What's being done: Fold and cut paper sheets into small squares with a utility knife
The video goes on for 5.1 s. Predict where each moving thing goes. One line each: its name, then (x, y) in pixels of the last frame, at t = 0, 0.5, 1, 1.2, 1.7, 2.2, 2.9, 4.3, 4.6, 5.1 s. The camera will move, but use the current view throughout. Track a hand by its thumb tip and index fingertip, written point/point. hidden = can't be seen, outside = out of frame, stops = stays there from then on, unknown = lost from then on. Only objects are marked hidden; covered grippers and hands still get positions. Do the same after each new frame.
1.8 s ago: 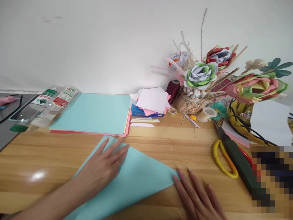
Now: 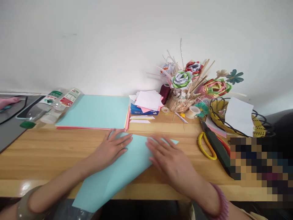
folded light blue paper sheet: (122, 169) (120, 170) (124, 167) (125, 169) (125, 171) (131, 170) (143, 161) (137, 159) (124, 159) (129, 150)
left hand: (125, 148)/(132, 139) (125, 149)/(132, 137) (124, 150)/(132, 138) (126, 153)/(132, 140) (128, 156)/(133, 139) (137, 153)/(138, 137) (146, 146)/(147, 132) (112, 212)/(136, 197) outside/(111, 200) unknown
right hand: (151, 157)/(146, 144) (135, 180)/(132, 150) outside/(103, 218) outside/(101, 216) (165, 173)/(161, 148) (172, 162)/(168, 141) outside/(123, 210) (182, 152)/(183, 135) (181, 152)/(182, 134) (141, 160)/(138, 140)

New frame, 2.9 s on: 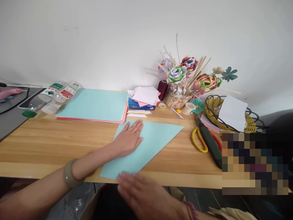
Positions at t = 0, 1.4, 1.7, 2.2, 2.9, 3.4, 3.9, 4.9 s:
folded light blue paper sheet: (138, 151) (132, 149) (120, 149) (124, 138) (140, 100) (145, 164) (144, 156) (145, 137)
left hand: (142, 138)/(143, 125) (106, 193)/(129, 181) (88, 200)/(107, 183) unknown
right hand: outside/(117, 192) (175, 144)/(177, 129) (174, 144)/(177, 128) (134, 146)/(134, 131) (171, 109)/(171, 104) (175, 161)/(167, 165) (172, 163)/(162, 157) (165, 144)/(171, 151)

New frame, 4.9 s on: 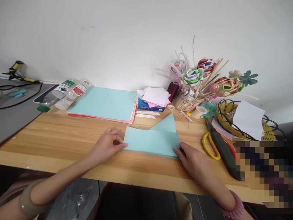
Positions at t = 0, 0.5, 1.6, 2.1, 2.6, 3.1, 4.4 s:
folded light blue paper sheet: (155, 139) (155, 139) (155, 140) (159, 141) (161, 139) (162, 139) (158, 139)
left hand: (127, 143)/(121, 147) (127, 143)/(120, 147) (126, 141)/(120, 142) (132, 145)/(152, 154) (152, 148)/(165, 156) (150, 149)/(167, 160) (137, 140)/(149, 145)
right hand: (175, 148)/(181, 156) (175, 149)/(180, 156) (175, 151)/(178, 156) (176, 150)/(180, 154) (175, 151)/(180, 154) (181, 149)/(181, 149) (172, 164)/(156, 153)

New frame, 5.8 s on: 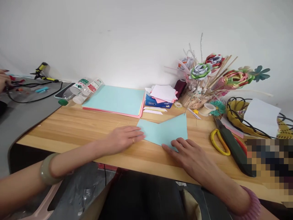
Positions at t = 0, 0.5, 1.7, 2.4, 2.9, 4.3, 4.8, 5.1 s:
folded light blue paper sheet: (165, 133) (167, 132) (163, 144) (160, 150) (145, 139) (150, 134) (151, 135) (153, 136)
dark green utility knife: (235, 147) (235, 147) (234, 144) (234, 142) (216, 169) (189, 210) stops
left hand: (133, 140)/(143, 138) (143, 142)/(149, 138) (146, 137)/(153, 135) (149, 150)/(146, 143) (148, 144)/(140, 136) (164, 163)/(161, 160) (161, 164)/(160, 162) (164, 179)/(156, 165)
right hand: (177, 153)/(164, 146) (167, 154)/(156, 144) (239, 150)/(244, 142) (236, 149)/(237, 147) (215, 178)/(218, 156) outside/(192, 207) stops

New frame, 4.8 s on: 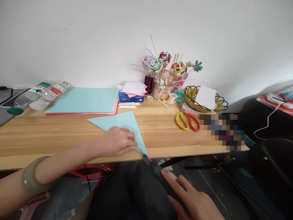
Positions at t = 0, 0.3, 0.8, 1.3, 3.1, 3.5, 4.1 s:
folded light blue paper sheet: (125, 125) (125, 125) (128, 136) (127, 135) (126, 128) stops
dark green utility knife: (161, 175) (161, 176) (161, 176) (160, 174) (161, 174) (160, 172) (159, 168)
left hand: (135, 146)/(136, 147) (136, 156)/(132, 150) (140, 137)/(135, 123) (139, 137)/(136, 123) (134, 157)/(137, 153) (135, 148)/(136, 152) (140, 140)/(138, 141)

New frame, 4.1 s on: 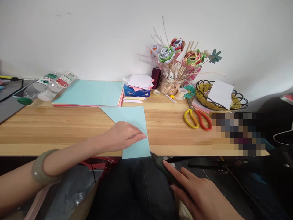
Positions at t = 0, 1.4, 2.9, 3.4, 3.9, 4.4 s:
dark green utility knife: (164, 167) (163, 161) (162, 159) (161, 157) (161, 154) (160, 152)
left hand: (145, 137)/(143, 138) (144, 134)/(147, 122) stops
right hand: (177, 182)/(163, 162) (178, 178)/(166, 158) (173, 176)/(164, 155) (173, 174)/(164, 153) (171, 169)/(163, 149) (170, 166)/(162, 147)

